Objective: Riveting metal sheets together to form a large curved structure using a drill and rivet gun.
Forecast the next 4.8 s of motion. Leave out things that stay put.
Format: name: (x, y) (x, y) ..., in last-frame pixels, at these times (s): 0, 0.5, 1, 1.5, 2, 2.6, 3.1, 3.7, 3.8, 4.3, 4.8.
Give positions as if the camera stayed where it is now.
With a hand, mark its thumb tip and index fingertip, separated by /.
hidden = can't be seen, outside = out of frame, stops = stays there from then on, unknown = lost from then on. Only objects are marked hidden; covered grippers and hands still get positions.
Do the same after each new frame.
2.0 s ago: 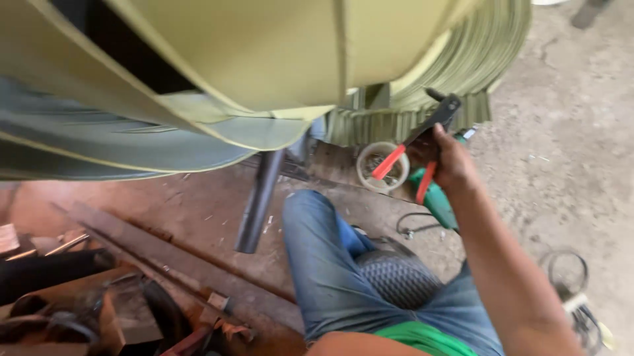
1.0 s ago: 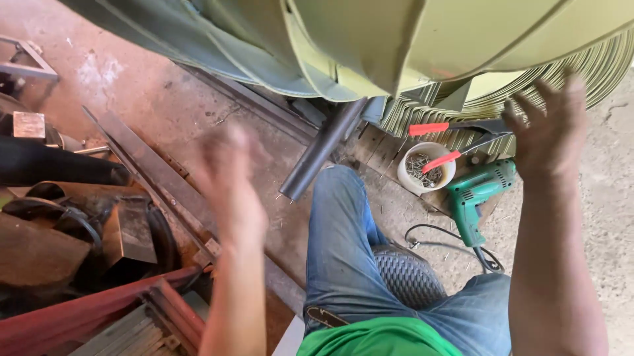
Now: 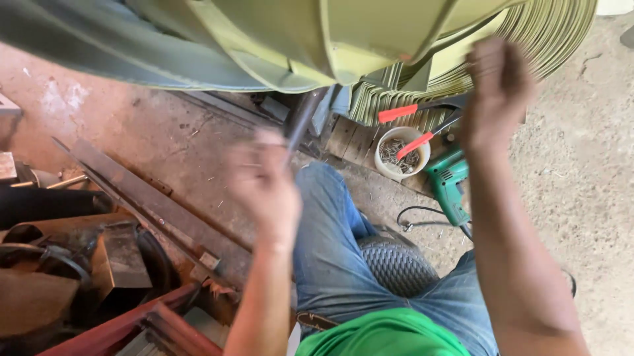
green electric drill: (449, 180) (449, 180) (449, 180) (460, 163) (477, 177) (476, 208) (426, 172) (422, 163) (417, 165) (422, 165) (423, 164)
large round assembly of curved green metal blades: (267, 40) (252, 44) (264, 26) (273, 21) (260, 13) (259, 22) (273, 20) (279, 20) (277, 21) (278, 23) (279, 27)
left hand: (269, 143)/(269, 148) (358, 78)/(353, 61) (363, 74)/(351, 60) (356, 82)/(345, 79) (350, 79)/(344, 77) (350, 77)/(345, 75) (353, 79)/(344, 74) (354, 77)/(334, 64) (352, 78)/(335, 68) (352, 78)/(333, 67) (349, 82)/(339, 74)
right hand: (487, 46)/(486, 39) (382, 64)/(396, 49) (378, 64)/(389, 53) (439, 177)/(477, 157) (463, 213)/(510, 173) (465, 261)/(507, 212) (414, 218)/(452, 172) (405, 201)/(446, 160) (402, 202)/(443, 162) (408, 203)/(446, 161) (409, 202)/(447, 155)

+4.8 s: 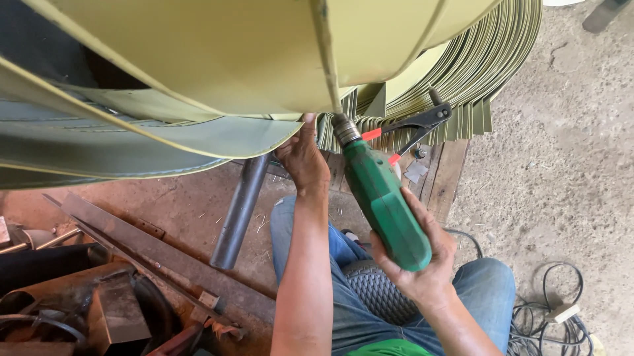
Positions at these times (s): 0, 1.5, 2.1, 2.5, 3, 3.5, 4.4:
black rivet gun with red handles: (409, 131) (409, 131) (409, 131) (409, 131) (409, 131) (407, 139) (386, 169)
green electric drill: (383, 199) (379, 197) (395, 225) (472, 216) (438, 176) (438, 185) (438, 185)
right hand: (376, 237)/(407, 188) (370, 235)/(402, 192) (390, 260)/(421, 220) (435, 239)/(489, 216) (404, 204)/(435, 170) (410, 138)/(414, 147) (374, 172)/(377, 163)

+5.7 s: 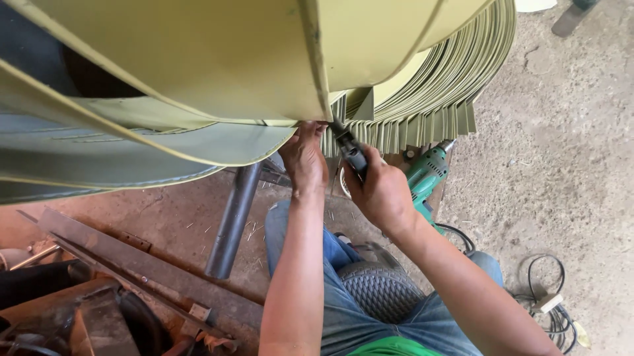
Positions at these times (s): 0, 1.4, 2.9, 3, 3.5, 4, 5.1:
black rivet gun with red handles: (355, 160) (359, 129) (353, 132) (353, 135) (349, 131) (348, 131) (344, 137)
large round assembly of curved green metal blades: (223, 84) (236, 70) (230, 55) (229, 58) (233, 58) (235, 60) (230, 64)
left hand: (306, 120)/(295, 107) (301, 122)/(301, 122) (376, 134)/(320, 97) (378, 136)/(319, 98) (376, 132)/(316, 94) (377, 134)/(324, 94) (372, 130)/(318, 97)

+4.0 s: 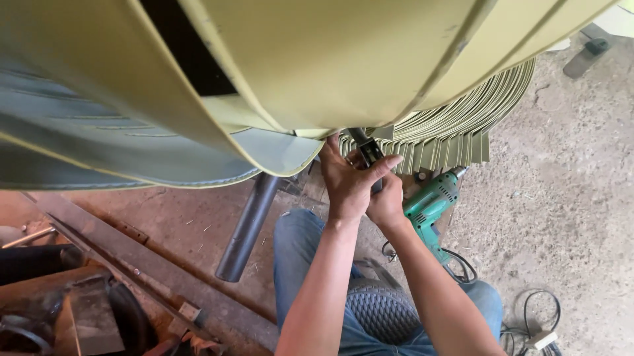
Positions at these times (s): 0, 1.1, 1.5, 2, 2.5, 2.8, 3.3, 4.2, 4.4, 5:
black rivet gun with red handles: (371, 156) (372, 160) (380, 153) (338, 282) (315, 277) (312, 270) (319, 248) (351, 248) stops
large round assembly of curved green metal blades: (267, 79) (263, 82) (221, 111) stops
small silver rivet: hidden hidden hidden hidden hidden hidden (384, 203) (405, 237) stops
left hand: (397, 159)/(346, 115) (393, 155)/(340, 117) (392, 172)/(355, 130) (350, 296)/(336, 273) (329, 282)/(313, 270) (325, 274)/(313, 265) (330, 258)/(317, 251) (346, 263)/(335, 256) stops
right hand: (359, 184)/(365, 175) (367, 193)/(368, 176) (358, 180)/(365, 178) (364, 284)/(355, 258) (358, 181)/(365, 178) (362, 178)/(361, 168) (387, 194)/(382, 192) (408, 242)/(399, 233) (407, 243)/(401, 233) (412, 242)/(403, 235)

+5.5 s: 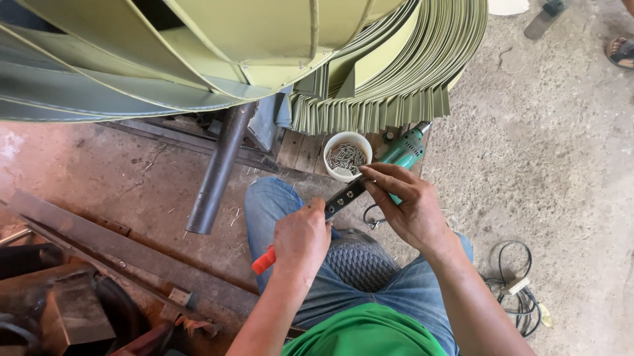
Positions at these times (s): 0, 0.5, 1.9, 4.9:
black rivet gun with red handles: (333, 206) (337, 204) (365, 122) (365, 122)
large round assembly of curved green metal blades: (188, 54) (188, 54) (185, 31) (177, 74)
left hand: (327, 218)/(318, 214) (350, 217)/(329, 208) (185, 174)/(190, 166) (300, 68)/(298, 62)
right hand: (372, 186)/(366, 172) (338, 222)/(331, 206) (371, 120)/(371, 129) (304, 52)/(309, 44)

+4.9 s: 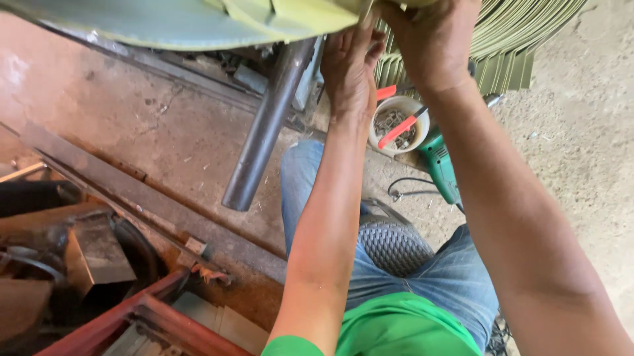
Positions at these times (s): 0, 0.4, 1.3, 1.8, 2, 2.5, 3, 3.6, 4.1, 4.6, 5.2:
green electric drill: (438, 158) (438, 158) (511, 163) (487, 174) (447, 156) (435, 144) (416, 150) (411, 150) (415, 149) (414, 138) (418, 176)
large round assembly of curved green metal blades: (218, 18) outside outside outside outside outside outside outside outside outside outside
left hand: (367, 26)/(364, 18) (364, 29)/(353, 18) (349, 36)/(336, 28) (352, 29)/(343, 21) (354, 30)/(345, 23) (358, 35)/(353, 38) (356, 39)/(350, 40) (356, 40)/(352, 45) (349, 43)/(353, 55) (353, 40)/(353, 52) (356, 50)/(350, 51)
right hand: (384, 6)/outside (408, 24)/(417, 4) (501, 208)/(546, 174) (482, 223)/(519, 173) (442, 200)/(482, 151) (427, 189)/(470, 144) (404, 184)/(450, 148) (404, 179)/(451, 140) (405, 177)/(460, 139) (402, 170)/(472, 126) (410, 212)/(457, 176)

